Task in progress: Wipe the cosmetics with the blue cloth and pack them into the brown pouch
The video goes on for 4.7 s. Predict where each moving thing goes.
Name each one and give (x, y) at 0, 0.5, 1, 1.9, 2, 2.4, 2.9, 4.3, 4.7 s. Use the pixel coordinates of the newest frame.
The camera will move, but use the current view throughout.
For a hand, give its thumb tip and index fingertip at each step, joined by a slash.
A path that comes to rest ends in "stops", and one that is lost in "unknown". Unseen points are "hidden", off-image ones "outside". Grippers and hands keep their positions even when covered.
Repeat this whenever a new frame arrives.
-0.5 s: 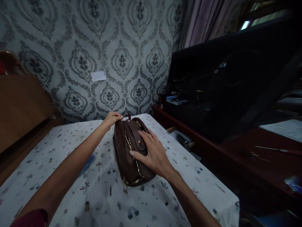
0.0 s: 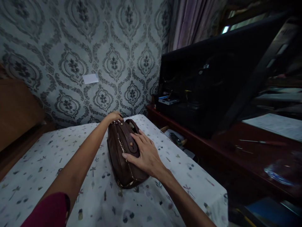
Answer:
left hand: (125, 117)/(124, 117) (125, 112)/(124, 111) (126, 116)/(124, 115) (116, 120)/(111, 124) (116, 122)/(112, 125) (124, 125)/(123, 122) (132, 123)/(128, 127) (136, 138)/(134, 140) (140, 148)/(139, 151)
right hand: (123, 154)/(130, 135) (123, 153)/(130, 134) (127, 145)/(131, 132) (125, 151)/(133, 134) (126, 150)/(133, 134) (126, 151)/(133, 135) (127, 154)/(137, 137) (135, 168)/(150, 147) (132, 165)/(148, 147)

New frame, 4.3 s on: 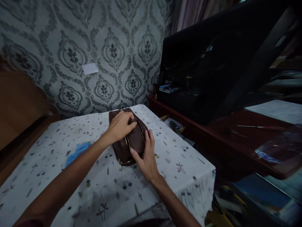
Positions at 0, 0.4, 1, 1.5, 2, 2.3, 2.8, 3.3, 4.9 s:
brown leather pouch: (127, 137) (127, 135) (127, 130) (128, 131) (129, 133) (129, 132) (128, 130) (128, 131) (130, 132)
left hand: (134, 122)/(132, 124) (137, 130)/(136, 133) (144, 150)/(147, 153) (141, 163)/(145, 155) (145, 168)/(151, 167) (140, 172)/(144, 169) (126, 153)/(132, 153) (125, 156)/(130, 158) (123, 180)/(127, 177)
right hand: (133, 147)/(146, 130) (131, 146)/(145, 130) (138, 152)/(150, 130) (148, 145)/(149, 130) (143, 148)/(146, 141) (139, 158)/(143, 157) (143, 155)/(141, 153) (144, 156)/(141, 155) (137, 167)/(136, 168)

